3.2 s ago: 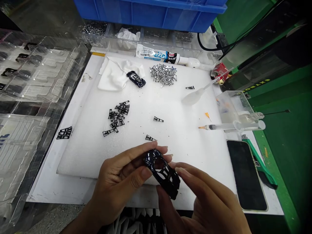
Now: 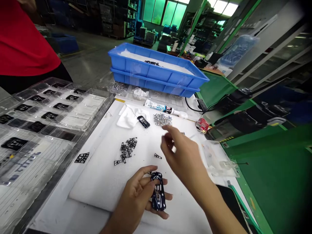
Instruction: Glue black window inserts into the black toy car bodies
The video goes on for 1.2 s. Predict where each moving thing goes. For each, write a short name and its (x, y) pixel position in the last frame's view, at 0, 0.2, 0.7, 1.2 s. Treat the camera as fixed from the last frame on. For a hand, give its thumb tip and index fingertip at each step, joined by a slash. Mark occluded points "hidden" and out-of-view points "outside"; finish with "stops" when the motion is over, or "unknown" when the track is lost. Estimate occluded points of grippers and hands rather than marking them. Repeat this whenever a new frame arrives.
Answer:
black toy car body: (157, 191) (159, 194) (160, 202) (159, 202)
left hand: (159, 176)/(159, 168) (163, 180)/(165, 179) (162, 185)/(165, 191) (160, 184)/(165, 191)
right hand: (162, 140)/(161, 134) (172, 184)/(170, 178) (162, 187)/(161, 188) (163, 192)/(163, 187)

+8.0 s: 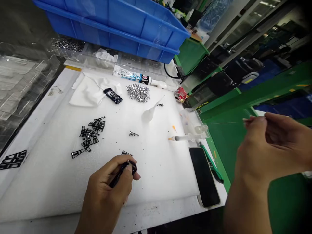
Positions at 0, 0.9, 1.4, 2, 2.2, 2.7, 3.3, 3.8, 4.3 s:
black toy car body: (123, 173) (129, 175) (137, 166) (136, 165) (136, 165) (135, 165) (135, 164) (136, 161) (134, 165)
clear syringe with orange tip: (188, 138) (219, 138) (169, 148) (164, 147) (164, 148) (167, 149) (172, 156) hidden hidden
left hand: (136, 162)/(137, 164) (135, 156)/(138, 158) (131, 159)/(135, 142) (131, 158)/(135, 142) (131, 157)/(134, 142) (131, 157)/(134, 141) (130, 157)/(134, 141) (130, 153)/(133, 139) (130, 159)/(134, 141)

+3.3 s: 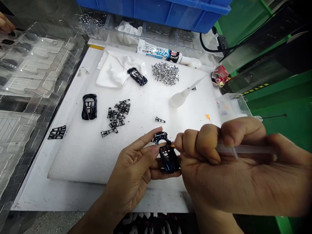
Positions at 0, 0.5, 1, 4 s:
clear syringe with orange tip: (224, 150) hidden hidden (243, 132)

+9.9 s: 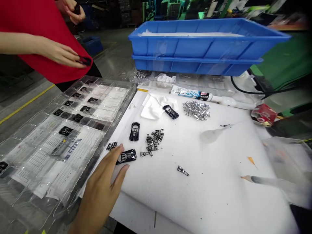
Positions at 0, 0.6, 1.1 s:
black toy car body: (126, 157) (182, 202) (195, 196)
left hand: (125, 166)/(122, 146) (178, 187)/(171, 172) (192, 183)/(188, 186)

